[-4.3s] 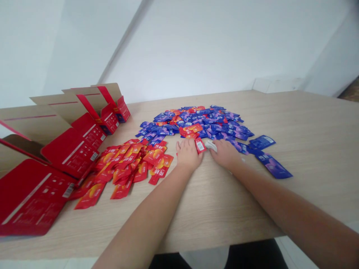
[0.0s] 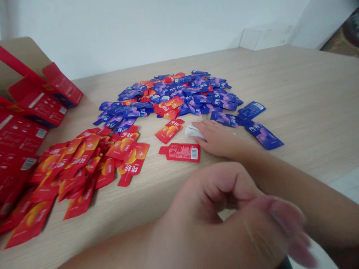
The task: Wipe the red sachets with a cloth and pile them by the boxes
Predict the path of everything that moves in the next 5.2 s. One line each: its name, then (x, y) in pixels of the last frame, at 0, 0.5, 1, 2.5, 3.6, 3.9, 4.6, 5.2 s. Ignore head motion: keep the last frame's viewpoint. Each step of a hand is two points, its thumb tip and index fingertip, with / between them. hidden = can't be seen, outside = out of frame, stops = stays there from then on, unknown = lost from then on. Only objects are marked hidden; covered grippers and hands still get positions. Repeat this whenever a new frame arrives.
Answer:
white cloth: (194, 132) (194, 133) (193, 134) (206, 108) (213, 120) (232, 135) (228, 140) (203, 140)
red sachet: (181, 152) (181, 152) (187, 162) (204, 162) (204, 162) (205, 162) (196, 157) (196, 158)
left hand: (281, 226)/(251, 252) (203, 187)/(208, 188) (201, 178)/(198, 155) (201, 175)/(205, 163) (203, 177)/(205, 163) (204, 177)/(208, 163) (203, 174)/(204, 165) (202, 171)/(188, 140)
right hand: (195, 138)/(190, 126) (196, 139)/(191, 126) (197, 137)/(191, 129) (208, 109)/(208, 109) (216, 126)/(209, 123) (223, 116)/(214, 115) (212, 125)/(212, 119) (204, 144)/(197, 140)

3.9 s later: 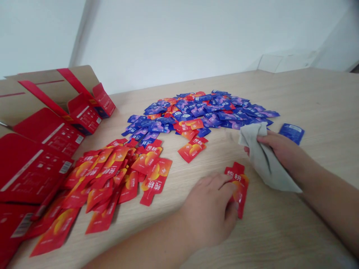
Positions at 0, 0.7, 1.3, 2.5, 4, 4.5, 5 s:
white cloth: (266, 160) (264, 166) (234, 163) (229, 171) (221, 161) (233, 188) (218, 155)
red sachet: (237, 188) (225, 180) (225, 182) (223, 176) (225, 180) (219, 172) (226, 179)
left hand: (237, 207)/(241, 191) (236, 203)/(236, 192) (234, 199)/(214, 160) (233, 195)/(207, 152) (232, 201)/(210, 154) (233, 203)/(209, 155) (235, 199)/(221, 157)
right hand: (255, 138)/(242, 135) (243, 146)/(242, 139) (237, 168)/(226, 161) (227, 173)/(223, 170) (217, 163)/(211, 161) (236, 191)/(232, 192) (219, 159)/(215, 157)

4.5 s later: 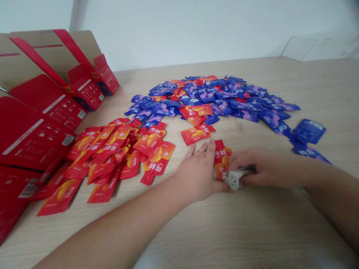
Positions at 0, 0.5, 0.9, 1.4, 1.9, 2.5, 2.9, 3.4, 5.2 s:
white cloth: (236, 178) (225, 144) (234, 139) (231, 145) (226, 158) (229, 150) (231, 150) (227, 147) (231, 149)
red sachet: (223, 161) (230, 169) (219, 151) (220, 160) (219, 164) (226, 169) (225, 167) (225, 169) (228, 170)
left hand: (234, 192)/(215, 143) (237, 189)/(228, 145) (223, 173)/(221, 161) (223, 167)/(214, 162) (237, 185)/(215, 140) (237, 183)/(222, 146) (231, 183)/(216, 143) (234, 183)/(214, 142) (236, 197)/(221, 147)
right hand: (240, 181)/(235, 182) (224, 148)/(220, 146) (227, 140)/(228, 140) (226, 148)/(225, 146) (223, 164)/(218, 164) (226, 154)/(223, 153) (228, 156)/(223, 152) (222, 151)/(220, 151) (227, 153)/(224, 152)

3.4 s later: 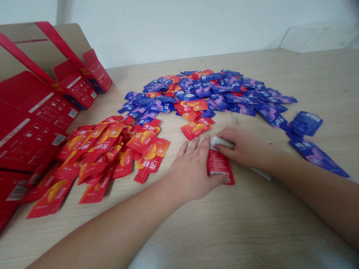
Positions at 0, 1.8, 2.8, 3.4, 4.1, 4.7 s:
white cloth: (222, 143) (226, 145) (229, 137) (229, 136) (228, 136) (226, 136)
red sachet: (196, 129) (196, 129) (196, 129) (196, 129) (203, 147) (200, 146)
left hand: (229, 178)/(209, 138) (231, 193)/(215, 142) unknown
right hand: (216, 147)/(215, 146) (222, 148)/(219, 147) (223, 137)/(223, 136) (223, 136)/(223, 136) (224, 136)/(221, 134) (223, 137)/(218, 131)

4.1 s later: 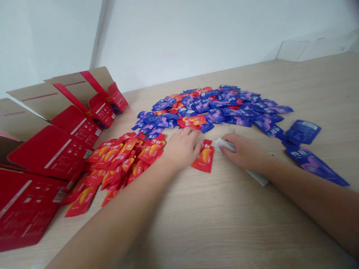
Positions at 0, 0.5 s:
left hand: (203, 145)/(202, 136) (199, 132)/(196, 123)

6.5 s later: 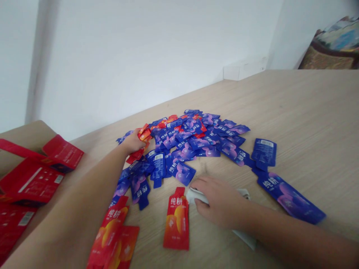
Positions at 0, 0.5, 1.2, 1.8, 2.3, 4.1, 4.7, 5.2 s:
white cloth: (198, 197) (198, 190) (219, 178) (215, 183) (210, 173) (239, 194) stops
bunch of red sachets: (141, 141) (160, 164) (224, 238) (221, 244) (223, 256) (192, 251) stops
right hand: (198, 201)/(189, 190) (199, 194)/(194, 187) (206, 166)/(204, 162) (206, 180)/(203, 174) (206, 177)/(203, 170) (188, 134)/(187, 125) (178, 146)/(176, 140) (188, 138)/(176, 128)

